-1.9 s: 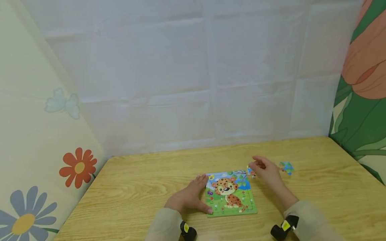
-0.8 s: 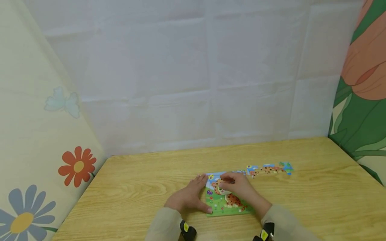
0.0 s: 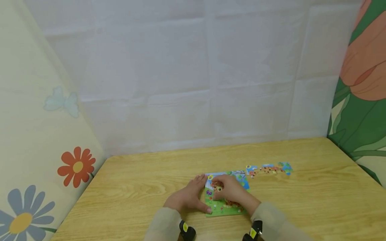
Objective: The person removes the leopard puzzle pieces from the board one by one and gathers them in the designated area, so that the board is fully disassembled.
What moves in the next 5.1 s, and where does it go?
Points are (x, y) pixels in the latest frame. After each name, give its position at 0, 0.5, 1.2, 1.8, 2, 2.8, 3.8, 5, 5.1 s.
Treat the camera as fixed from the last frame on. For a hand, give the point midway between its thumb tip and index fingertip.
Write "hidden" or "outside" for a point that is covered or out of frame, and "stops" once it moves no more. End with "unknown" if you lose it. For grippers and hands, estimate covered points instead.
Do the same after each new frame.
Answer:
leopard cheek and butterfly puzzle piece: (215, 190) (214, 190) (214, 190) (214, 190) (215, 190) (213, 185) (238, 177) (256, 179) (256, 180)
right hand: (199, 188) (200, 191) (200, 191) (199, 191) (198, 191) (200, 179) (222, 171) (242, 176) (242, 177)

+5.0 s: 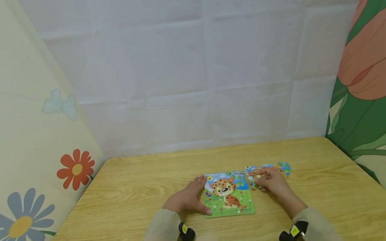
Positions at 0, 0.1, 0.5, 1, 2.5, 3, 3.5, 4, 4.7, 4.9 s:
right hand: (241, 176) (241, 177) (240, 179) (241, 180) (216, 178) (212, 185) (211, 188) stops

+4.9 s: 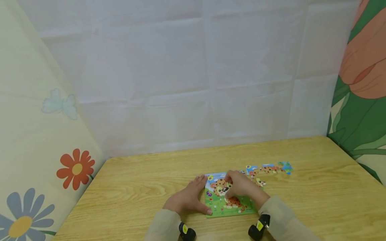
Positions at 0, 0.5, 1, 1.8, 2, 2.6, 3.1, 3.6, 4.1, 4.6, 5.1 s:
leopard face puzzle piece: (227, 189) (227, 190) (226, 189) (227, 190) (227, 190) (227, 189) (227, 189) (227, 188) (226, 187) (228, 185) (238, 177)
right hand: (212, 188) (212, 187) (212, 188) (213, 189) (213, 189) (213, 188) (214, 187) (214, 186) (213, 185) (212, 180) (222, 173)

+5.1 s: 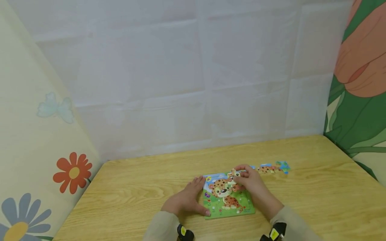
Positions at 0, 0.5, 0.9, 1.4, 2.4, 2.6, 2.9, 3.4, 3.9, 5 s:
leopard face puzzle piece: (236, 177) (244, 177) (254, 177) (264, 178) (272, 181) stops
right hand: (221, 173) (231, 171) (240, 173) (250, 172) (258, 176) (258, 177) (259, 177) (257, 172) (239, 172) (219, 188)

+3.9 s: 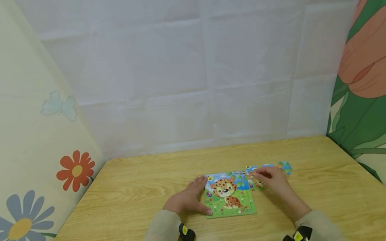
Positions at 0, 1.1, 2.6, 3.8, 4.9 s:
blue and green puzzle piece: (242, 189) (242, 189) (240, 187) (241, 185) (256, 179)
right hand: (241, 172) (221, 187) (220, 190) (219, 184) (241, 174)

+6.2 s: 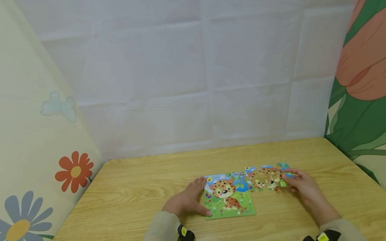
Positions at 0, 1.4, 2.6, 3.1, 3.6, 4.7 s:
right hand: (267, 172) (275, 175) (259, 173) (240, 177) (223, 184) (201, 202)

